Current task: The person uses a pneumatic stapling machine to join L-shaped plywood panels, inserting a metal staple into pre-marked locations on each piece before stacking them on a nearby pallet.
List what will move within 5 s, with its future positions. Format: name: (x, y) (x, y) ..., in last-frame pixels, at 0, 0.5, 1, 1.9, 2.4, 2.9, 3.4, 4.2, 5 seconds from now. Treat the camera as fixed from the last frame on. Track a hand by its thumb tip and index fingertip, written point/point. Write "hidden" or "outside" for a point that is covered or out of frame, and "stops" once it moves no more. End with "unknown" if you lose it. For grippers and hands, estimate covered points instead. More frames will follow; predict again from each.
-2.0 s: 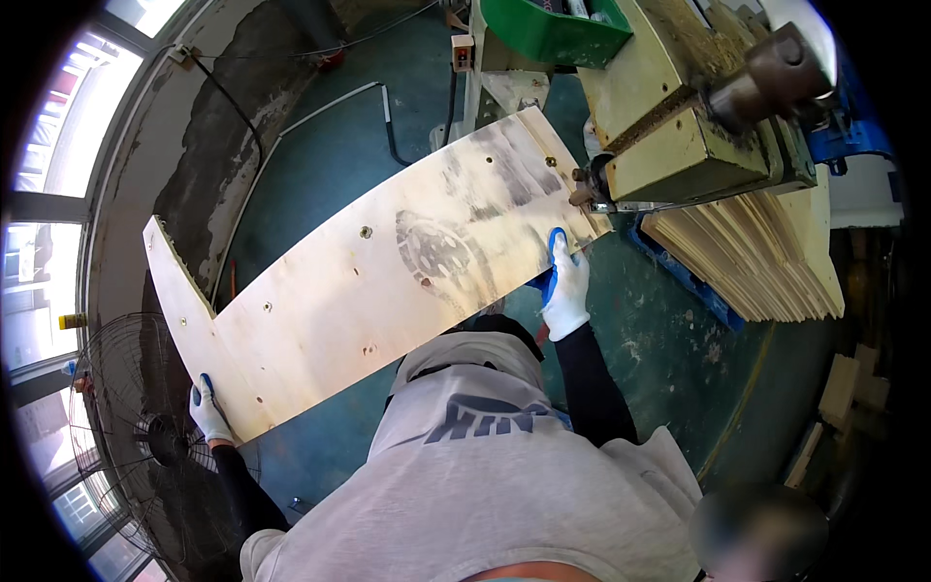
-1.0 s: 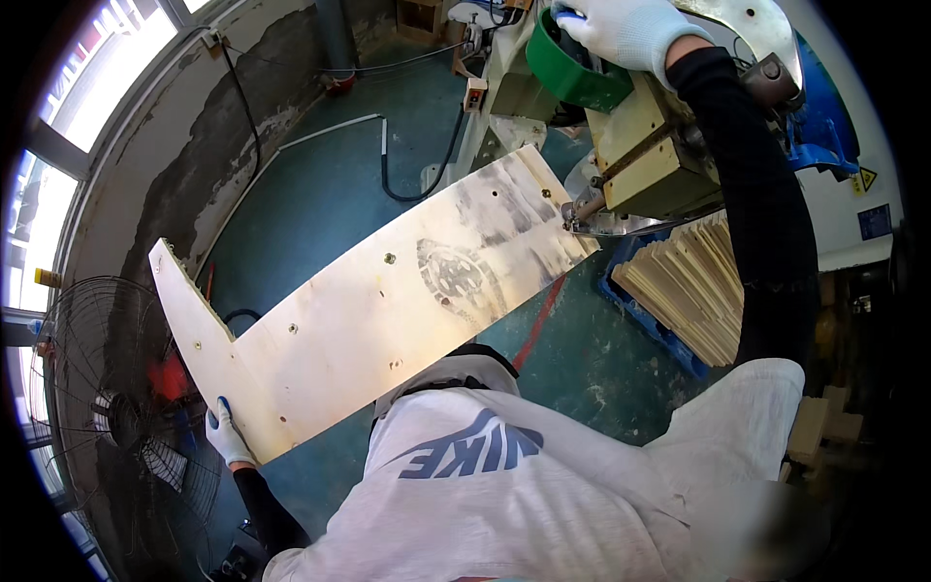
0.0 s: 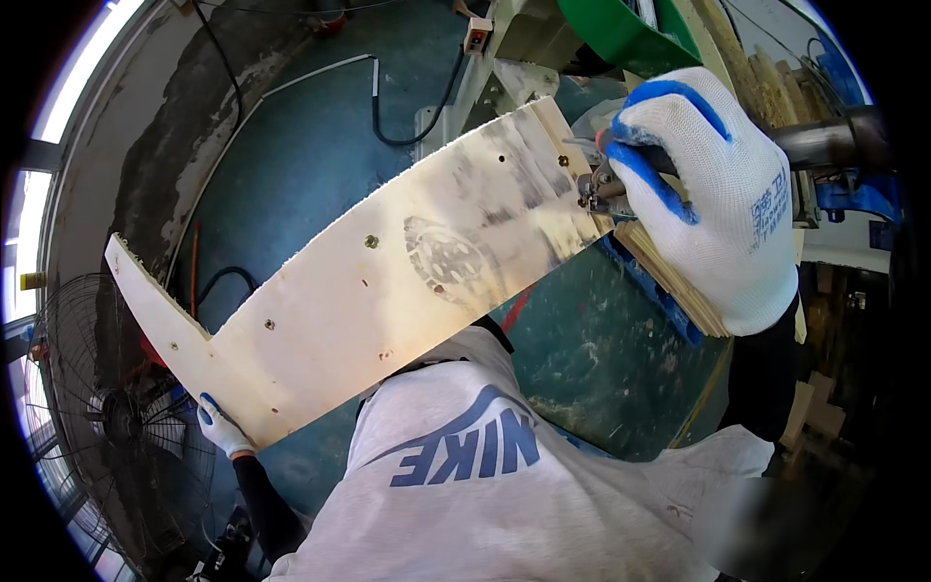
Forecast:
red and black screwdriver: (602, 143) (541, 145) (545, 139) (562, 142) (522, 143) (570, 132) hidden outside hidden
right hand: (633, 159)/(633, 134) (559, 130)/(566, 109) (536, 106)/(544, 87) (586, 96)/(610, 82) (518, 120)/(533, 107) (593, 78)/(623, 60) unknown

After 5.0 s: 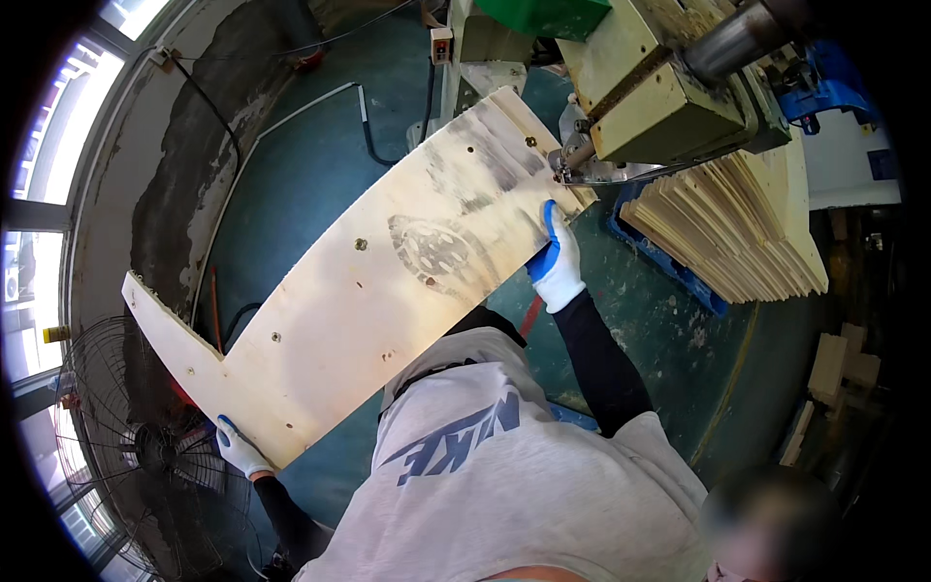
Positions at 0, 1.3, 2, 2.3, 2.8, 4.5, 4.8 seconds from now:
L-shaped plywood panel with dark stamp: (367, 288) (397, 281) (408, 275) (404, 281) (409, 276) (448, 275) (382, 298)
left hand: (220, 418)/(226, 414) (192, 356)/(197, 354) (203, 345)/(209, 345) (205, 350)/(208, 347) (208, 344)/(211, 342) (437, 306)/(429, 287) (353, 326)/(341, 315)
right hand: (553, 211)/(539, 202) (594, 259)/(592, 248) (605, 259)/(602, 245) (601, 264)/(600, 251) (607, 259)/(605, 245) (503, 321)/(509, 277) (508, 282)/(506, 260)

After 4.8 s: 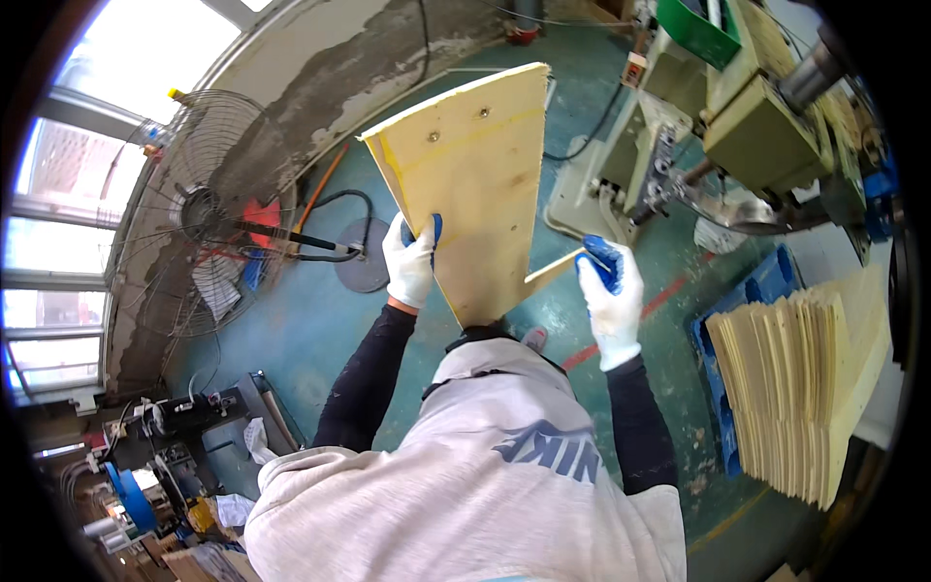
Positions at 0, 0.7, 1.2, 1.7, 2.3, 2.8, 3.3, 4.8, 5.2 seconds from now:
L-shaped plywood panel with dark stamp: (473, 211) (421, 182) (383, 178) (369, 181) (373, 175) (380, 181) (386, 185) (377, 200) (390, 197)
red and black screwdriver: hidden hidden (728, 23) (613, 50) (443, 175) (448, 179) (456, 185) (457, 146) (468, 145)
left hand: (434, 222)/(431, 209) (375, 202)/(377, 192) (345, 201)/(347, 196) (326, 199)/(329, 192) (332, 198)/(333, 191) (336, 205)/(336, 194) (345, 206)/(346, 196) (343, 214)/(345, 217) (355, 211)/(355, 211)
right hand: (582, 263)/(592, 246) outside (725, 37)/(733, 19) (610, 94)/(611, 63) (442, 189)/(451, 175) (447, 193)/(456, 179) (455, 199)/(464, 182) (472, 154)/(464, 132) (482, 151)/(476, 129)

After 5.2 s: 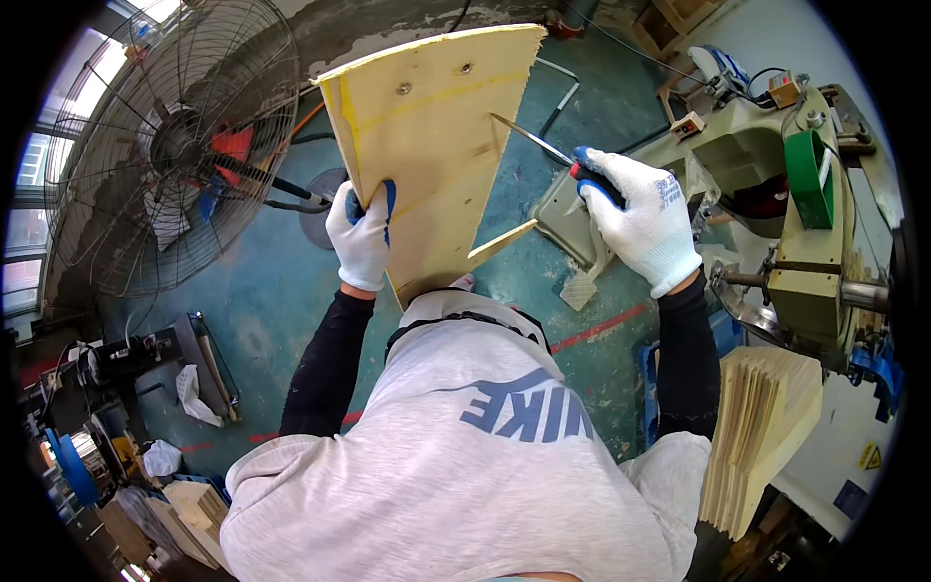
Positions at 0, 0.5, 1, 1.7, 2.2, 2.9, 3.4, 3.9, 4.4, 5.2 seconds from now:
L-shaped plywood panel with dark stamp: (432, 182) (441, 194) (406, 193) (443, 186) (447, 184) (425, 163) (422, 171) (505, 171) (538, 268) (528, 293)
red and black screwdriver: (575, 170) (588, 155) (573, 211) (538, 120) (654, 160) (835, 111) hidden hidden hidden hidden
left hand: (381, 186)/(380, 185) (388, 183)/(387, 182) (353, 179)/(353, 179) (390, 184)/(386, 183) (389, 177)/(387, 177) (367, 175)/(368, 184) (377, 177)/(375, 177) (520, 252)/(524, 214) (383, 219)/(370, 216) (384, 131)/(373, 149)
right hand: (591, 186)/(589, 156) (608, 160)/(604, 148) (583, 223)/(585, 202) (501, 132)/(533, 130) (612, 150)/(627, 158) (828, 115)/(842, 109) (771, 134)/(797, 126) (570, 159)/(583, 150) (712, 377)/(715, 344) (640, 448)/(644, 432)

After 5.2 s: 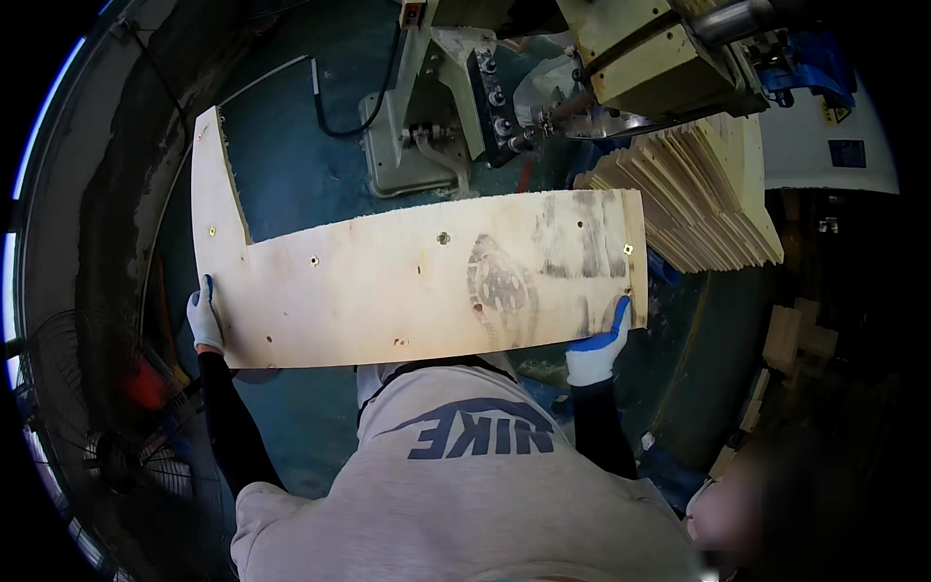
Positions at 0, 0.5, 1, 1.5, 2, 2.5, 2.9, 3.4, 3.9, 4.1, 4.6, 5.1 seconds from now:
L-shaped plywood panel with dark stamp: (415, 284) (361, 265) (353, 247) (358, 245) (353, 240) (395, 290) (516, 268) (663, 198) (696, 152) (705, 130) (686, 122) (716, 143)
left hand: (206, 278)/(214, 297) (138, 323)/(147, 336) (142, 326)/(148, 343) (143, 320)/(147, 340) (134, 318)/(138, 338) (152, 365)/(159, 380) (400, 314)/(404, 313) (632, 283)/(624, 263) (706, 213)/(701, 199) (723, 190)/(716, 194) (716, 134)/(709, 113) (731, 173)/(734, 158)
right hand: (627, 301)/(618, 284) (594, 253)/(575, 234) (597, 223)/(583, 207) (592, 225)/(584, 211) (587, 218)/(576, 203) (607, 263)/(592, 244) (608, 285)/(611, 267) (725, 254)/(726, 240) (746, 196)/(744, 188) (744, 179)/(746, 175) (756, 201)/(760, 199) (758, 202)/(763, 196)

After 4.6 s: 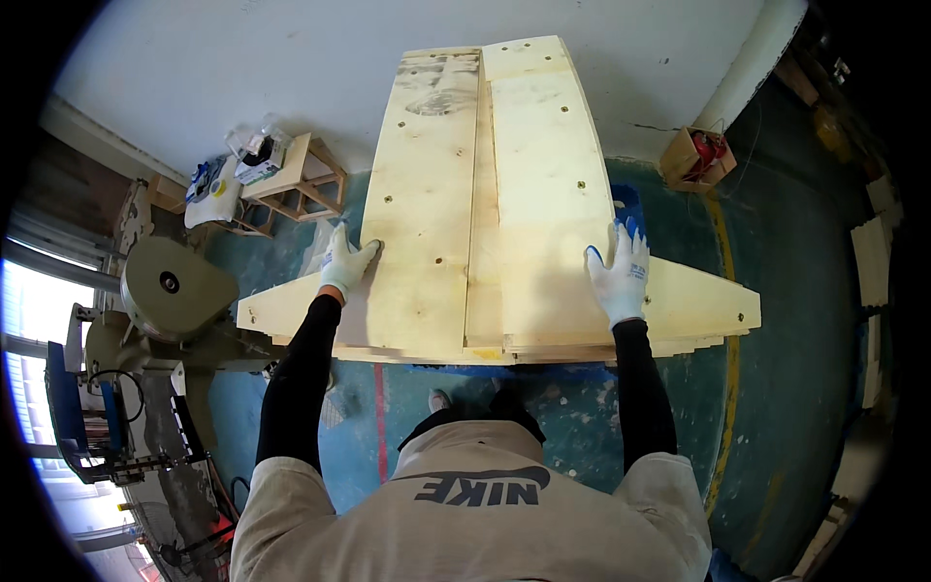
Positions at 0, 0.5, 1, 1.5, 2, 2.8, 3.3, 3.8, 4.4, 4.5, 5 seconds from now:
L-shaped plywood panel with dark stamp: (422, 211) (464, 205) (462, 130) (462, 130) (462, 130) (462, 130) (462, 130) (462, 130) (462, 130) (462, 130) hidden
plain L-shaped plywood panel: hidden hidden outside outside outside outside (265, 566) (277, 522) (239, 520) (226, 522) (206, 517)
left hand: (376, 245)/(348, 225) (405, 305)/(385, 280) (426, 546)/(430, 548) outside outside outside (343, 568)/(347, 565) (339, 580)/(339, 579) (291, 521)/(292, 515) (275, 519)/(278, 513) (230, 549)/(234, 528)
right hand: (588, 252)/(612, 228) (579, 260)/(590, 235) (373, 444)/(370, 439) (330, 536)/(331, 534) (322, 563)/(323, 560) outside (259, 516)/(258, 513) (286, 473)/(283, 470) (297, 493)/(282, 476) (328, 514)/(316, 484) (298, 489)/(305, 474)

